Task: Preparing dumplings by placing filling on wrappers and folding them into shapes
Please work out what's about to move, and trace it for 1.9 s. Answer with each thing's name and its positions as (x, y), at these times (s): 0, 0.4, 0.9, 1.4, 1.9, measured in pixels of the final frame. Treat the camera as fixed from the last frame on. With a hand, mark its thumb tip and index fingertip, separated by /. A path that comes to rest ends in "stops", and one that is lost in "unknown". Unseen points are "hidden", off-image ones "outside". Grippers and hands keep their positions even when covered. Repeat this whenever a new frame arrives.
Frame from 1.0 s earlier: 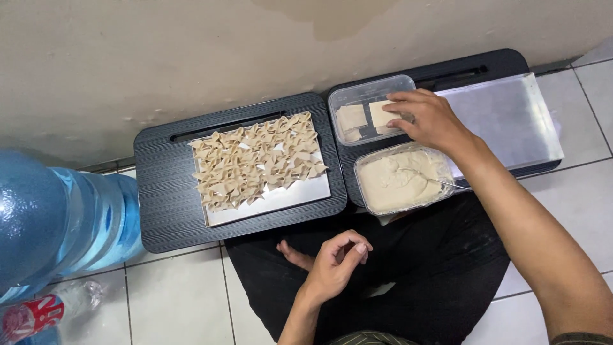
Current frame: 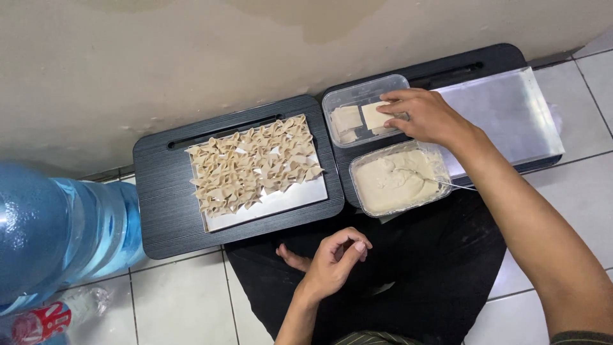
square pale dumpling wrapper: (377, 115) (377, 116) (377, 117) (382, 114) (401, 180)
left hand: (362, 245)/(369, 249) (368, 245)/(374, 248) (367, 247)/(373, 252) (370, 247)/(376, 252) (382, 213)/(382, 196)
right hand: (390, 123)/(380, 109) (372, 132)/(382, 113) (378, 123)/(377, 109) (392, 107)/(384, 106) (408, 190)/(408, 162)

